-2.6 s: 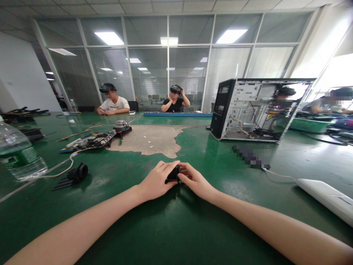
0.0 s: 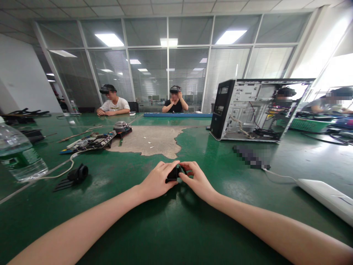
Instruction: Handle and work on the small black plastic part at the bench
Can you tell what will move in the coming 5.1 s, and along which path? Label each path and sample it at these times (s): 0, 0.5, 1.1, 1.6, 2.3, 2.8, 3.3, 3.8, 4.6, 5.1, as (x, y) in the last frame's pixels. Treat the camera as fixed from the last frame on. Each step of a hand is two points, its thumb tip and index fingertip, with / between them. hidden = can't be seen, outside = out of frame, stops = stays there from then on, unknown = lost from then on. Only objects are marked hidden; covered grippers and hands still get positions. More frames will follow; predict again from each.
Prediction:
left hand: (177, 182)/(181, 161) (177, 183)/(182, 163) (176, 184)/(174, 160) (178, 182)/(170, 168) (177, 180)/(172, 170) (178, 180)/(175, 167) (178, 179)/(173, 167) stops

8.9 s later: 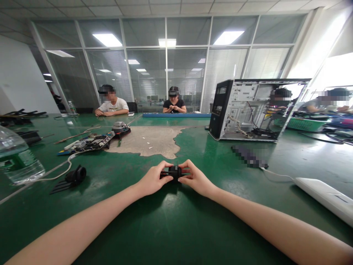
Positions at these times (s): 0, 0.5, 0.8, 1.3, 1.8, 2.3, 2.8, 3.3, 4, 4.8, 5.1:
left hand: (172, 178)/(174, 168) (176, 176)/(175, 167) (175, 177)/(180, 176) (182, 193)/(176, 163) (181, 187)/(180, 165) (179, 188)/(180, 165) (177, 184)/(179, 165) stops

